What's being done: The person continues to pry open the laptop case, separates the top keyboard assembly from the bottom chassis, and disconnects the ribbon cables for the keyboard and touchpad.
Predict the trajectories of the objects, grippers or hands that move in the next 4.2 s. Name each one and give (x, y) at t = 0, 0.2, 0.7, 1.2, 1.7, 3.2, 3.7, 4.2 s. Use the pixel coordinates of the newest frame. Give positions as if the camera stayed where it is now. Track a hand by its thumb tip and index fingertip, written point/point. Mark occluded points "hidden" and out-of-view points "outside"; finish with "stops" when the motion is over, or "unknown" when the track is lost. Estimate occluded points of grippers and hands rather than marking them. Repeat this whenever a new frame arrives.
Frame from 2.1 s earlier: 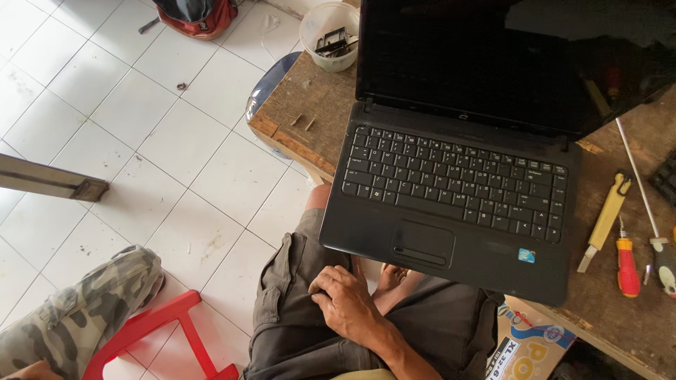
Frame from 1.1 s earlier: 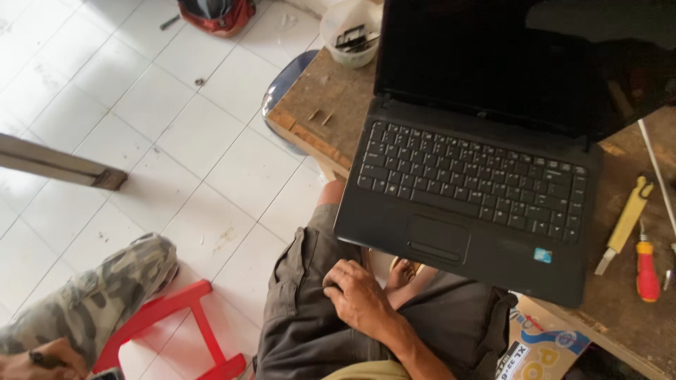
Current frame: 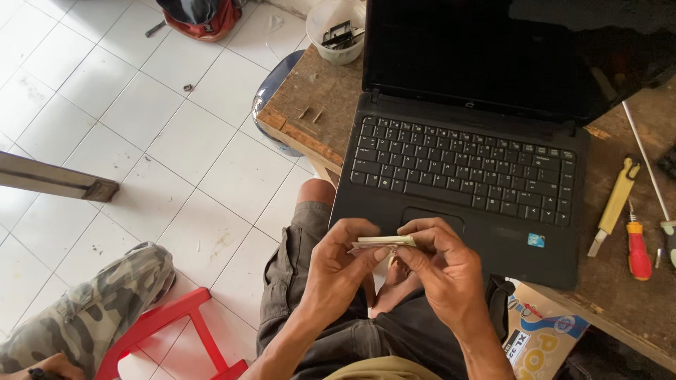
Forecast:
folded banknotes: (384, 243) (383, 248) (388, 250) (398, 244) (396, 243) (399, 250) (397, 261) (345, 291)
left hand: (385, 258)/(377, 237) (379, 252)/(381, 250) (380, 258)/(384, 234) (387, 241)/(391, 244) (376, 232)/(371, 222) (393, 258)/(385, 258) (383, 258)/(377, 263) (341, 288)/(334, 288)
right hand: (401, 254)/(401, 255) (397, 260)/(414, 268) (406, 234)/(436, 261) (418, 233)/(443, 263) (404, 243)/(416, 206) unknown

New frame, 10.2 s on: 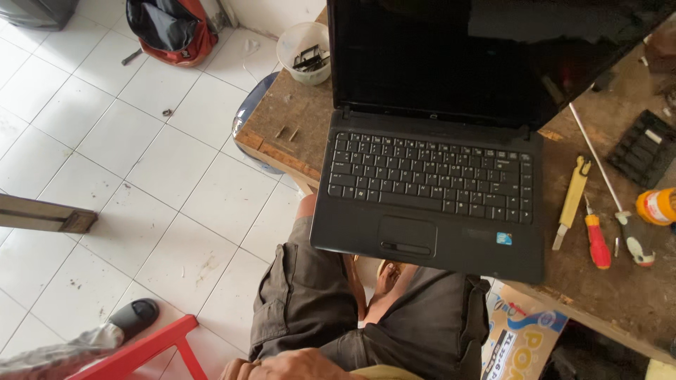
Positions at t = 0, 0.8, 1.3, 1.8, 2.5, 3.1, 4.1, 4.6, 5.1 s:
yellow utility knife: (574, 197) (574, 197) (574, 197) (574, 197) (572, 199) (572, 198) (400, 116) (407, 126) (417, 128)

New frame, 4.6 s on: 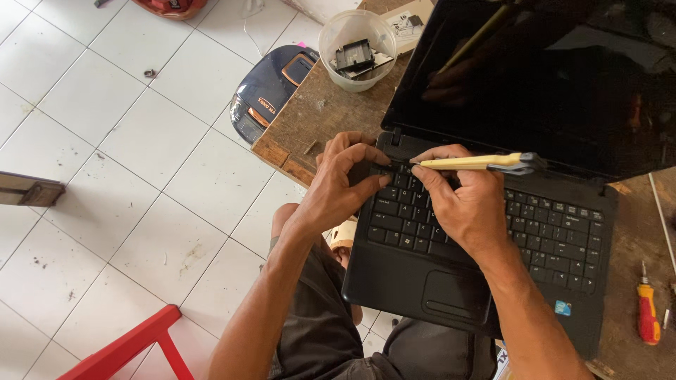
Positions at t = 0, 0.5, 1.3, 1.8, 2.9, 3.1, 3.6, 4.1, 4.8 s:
yellow utility knife: (475, 163) (488, 168) (493, 194) (404, 219) (405, 219) (408, 222) (487, 196) (486, 216) (483, 180)
left hand: (391, 187)/(388, 168) (397, 192)/(394, 164) (389, 186)/(385, 157) (385, 188)/(380, 166) (387, 189)/(381, 170) (384, 186)/(383, 163) (389, 193)/(395, 170) (386, 200)/(395, 174) (370, 181)/(383, 161)
right hand: (417, 167)/(418, 166) (422, 169)/(424, 163) (428, 174)/(431, 165) (420, 190)/(397, 171) (413, 200)/(389, 173) (417, 202)/(390, 178) (443, 177)/(448, 150) (431, 177)/(431, 156) (416, 171)/(418, 166)

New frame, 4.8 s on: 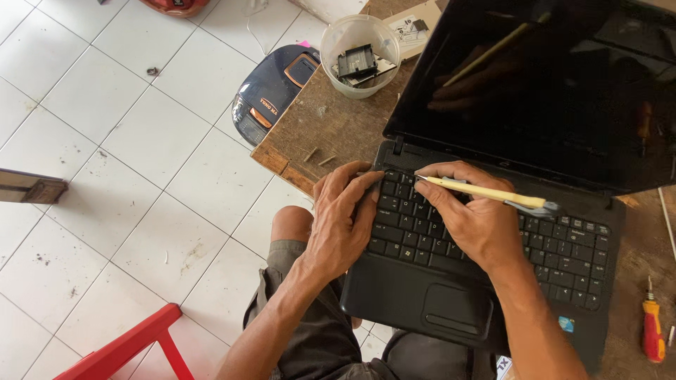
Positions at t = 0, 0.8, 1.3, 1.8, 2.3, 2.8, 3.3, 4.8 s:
yellow utility knife: (486, 192) (439, 233) (490, 156) (513, 275) (471, 295) (425, 349) (436, 352) outside
left hand: (370, 193)/(383, 172) (371, 194)/(386, 174) (375, 197)/(380, 170) (352, 253)/(351, 218) (362, 261)/(364, 233) (365, 259)/(365, 234) (366, 263)/(362, 239) (369, 268)/(362, 244)
right hand: (418, 183)/(419, 178) (408, 193)/(400, 179) (416, 172)/(416, 170) (438, 256)/(440, 235) (405, 283)/(403, 266) (391, 298)/(380, 291) (391, 299)/(386, 288) (591, 340)/(592, 314)

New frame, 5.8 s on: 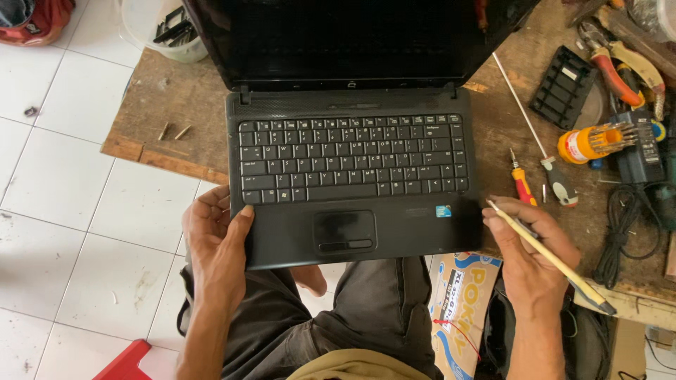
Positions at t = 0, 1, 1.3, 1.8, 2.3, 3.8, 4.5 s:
yellow utility knife: (549, 256) (526, 221) (494, 249) (477, 247) (557, 232) (574, 158) (519, 160)
left hand: (246, 214)/(229, 195) (248, 217)/(229, 194) (253, 215)/(232, 192) (255, 218)/(240, 186) (259, 220)/(241, 188) (263, 220)/(238, 181) (278, 267)/(238, 209)
right hand: (495, 222)/(500, 210) (469, 217)/(467, 205) (475, 214)/(466, 202) (465, 211)/(461, 201) (503, 200)/(501, 182) (503, 165)/(504, 163) (514, 193)/(526, 169)

